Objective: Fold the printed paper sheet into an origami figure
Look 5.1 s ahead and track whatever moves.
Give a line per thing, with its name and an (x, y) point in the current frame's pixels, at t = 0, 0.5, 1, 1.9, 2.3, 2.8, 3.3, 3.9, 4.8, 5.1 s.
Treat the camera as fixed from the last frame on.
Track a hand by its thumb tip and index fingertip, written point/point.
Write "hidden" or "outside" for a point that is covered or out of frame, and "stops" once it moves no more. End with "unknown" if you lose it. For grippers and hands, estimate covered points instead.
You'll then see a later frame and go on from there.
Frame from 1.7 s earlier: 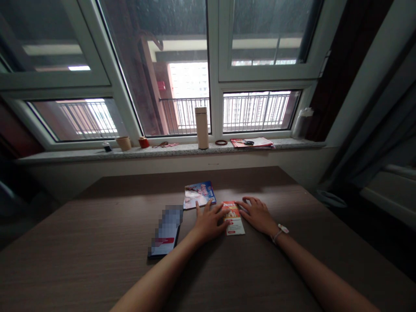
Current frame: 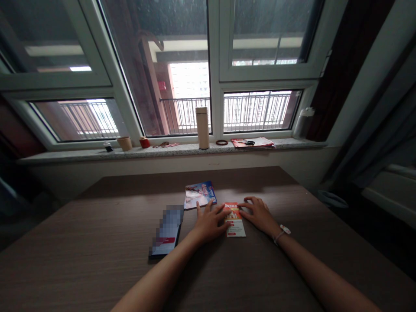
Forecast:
right hand: (240, 211)/(238, 206) (242, 220)/(238, 206) (244, 232)/(239, 206) (243, 225)/(239, 209) (243, 217)/(242, 217) (242, 209)/(239, 208) (241, 208)/(237, 202) (241, 211)/(237, 205) (242, 224)/(239, 206) (244, 232)/(239, 206)

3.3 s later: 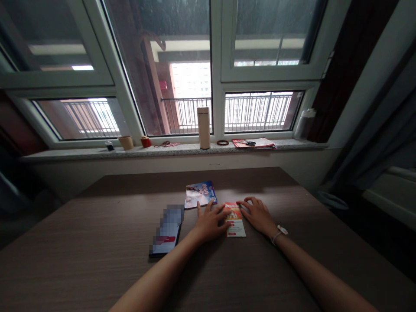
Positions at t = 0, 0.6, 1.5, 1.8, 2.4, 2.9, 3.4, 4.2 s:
right hand: (242, 209)/(238, 202) (241, 211)/(238, 206) (242, 224)/(239, 206) (244, 232)/(239, 207) unknown

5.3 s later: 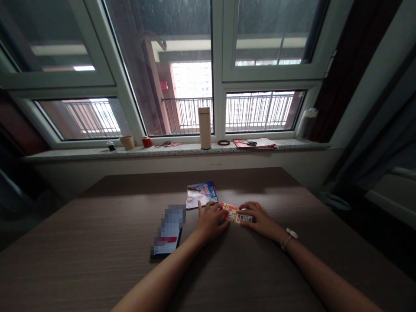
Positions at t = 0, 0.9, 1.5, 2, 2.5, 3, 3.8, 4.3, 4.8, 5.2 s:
left hand: (228, 222)/(229, 214) (228, 220)/(229, 214) (227, 218)/(229, 216) (225, 213)/(226, 206) (223, 218)/(224, 207) (226, 219)/(225, 208) (230, 225)/(234, 215) (234, 239)/(235, 215) (234, 236)/(234, 217) (232, 225)/(234, 217)
right hand: (241, 223)/(236, 214) (240, 223)/(238, 216) (239, 215)/(238, 214) (241, 213)/(239, 215) (251, 204)/(247, 198) (243, 216)/(241, 212) (243, 225)/(237, 211) (247, 234)/(239, 213) (248, 237)/(239, 213) (248, 228)/(242, 221)

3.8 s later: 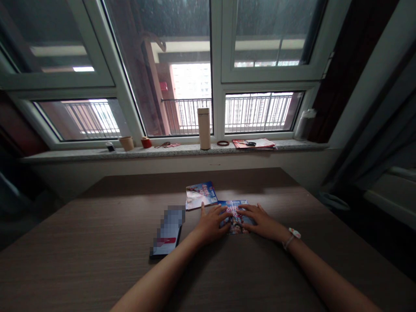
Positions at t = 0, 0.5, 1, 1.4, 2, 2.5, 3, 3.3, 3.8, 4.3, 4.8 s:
left hand: (230, 225)/(234, 215) (233, 239)/(235, 215) (233, 236)/(233, 217) (231, 225)/(233, 218) (225, 216)/(224, 198) (226, 218)/(229, 217) (229, 221)/(230, 214) stops
right hand: (242, 226)/(236, 212) (246, 235)/(238, 213) (247, 237)/(238, 214) (247, 228)/(242, 221) (247, 213)/(244, 206) (245, 218)/(240, 216) (242, 219)/(237, 214) (242, 217)/(236, 212) (241, 216)/(235, 209) (241, 215)/(234, 209) (240, 219)/(235, 211)

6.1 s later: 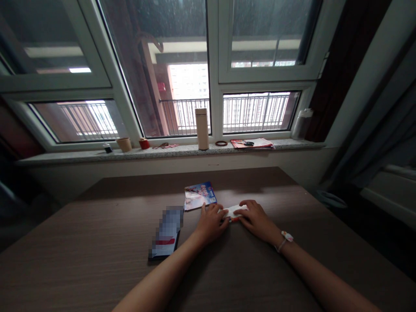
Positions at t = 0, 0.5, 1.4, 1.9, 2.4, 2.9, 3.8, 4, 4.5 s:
left hand: (228, 219)/(229, 213) (233, 226)/(235, 222) (229, 224)/(231, 219) (229, 224)/(231, 221) (229, 224)/(231, 217) stops

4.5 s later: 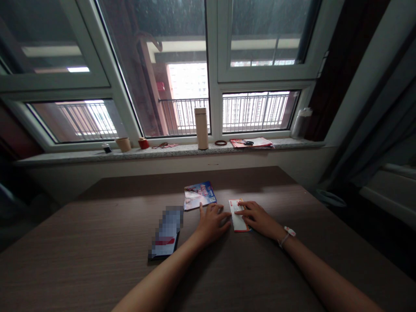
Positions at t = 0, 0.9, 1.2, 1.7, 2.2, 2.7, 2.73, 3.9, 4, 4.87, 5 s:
right hand: (243, 218)/(234, 212) (243, 218)/(235, 213) (244, 214)/(238, 210) (246, 218)/(239, 211) (249, 229)/(239, 209) (251, 232)/(240, 206) (251, 232)/(241, 206) (246, 219)/(243, 217) (245, 218)/(244, 217) (245, 211)/(243, 210) (245, 209)/(242, 208)

